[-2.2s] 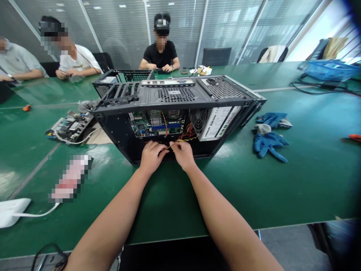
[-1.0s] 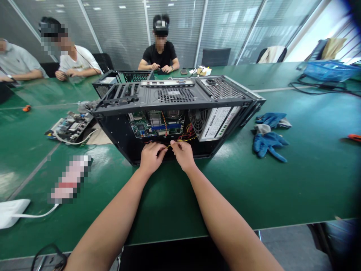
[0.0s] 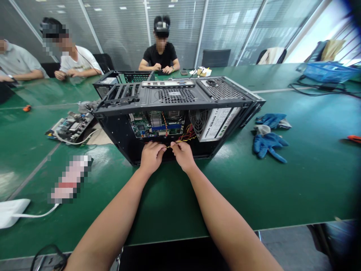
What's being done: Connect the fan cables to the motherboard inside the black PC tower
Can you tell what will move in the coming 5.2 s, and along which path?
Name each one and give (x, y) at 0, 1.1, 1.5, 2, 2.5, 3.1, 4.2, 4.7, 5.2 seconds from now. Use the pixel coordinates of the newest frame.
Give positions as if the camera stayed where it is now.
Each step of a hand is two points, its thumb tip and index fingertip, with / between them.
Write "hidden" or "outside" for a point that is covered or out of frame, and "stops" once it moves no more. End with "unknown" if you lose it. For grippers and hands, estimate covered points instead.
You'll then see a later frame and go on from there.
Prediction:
left hand: (165, 148)/(166, 149) (162, 145)/(163, 145) (164, 148)/(164, 144) (165, 148)/(164, 148) (166, 149)/(165, 149) (167, 150)/(166, 151) (165, 148)/(166, 148) (122, 165)/(122, 168) (100, 166)/(98, 170)

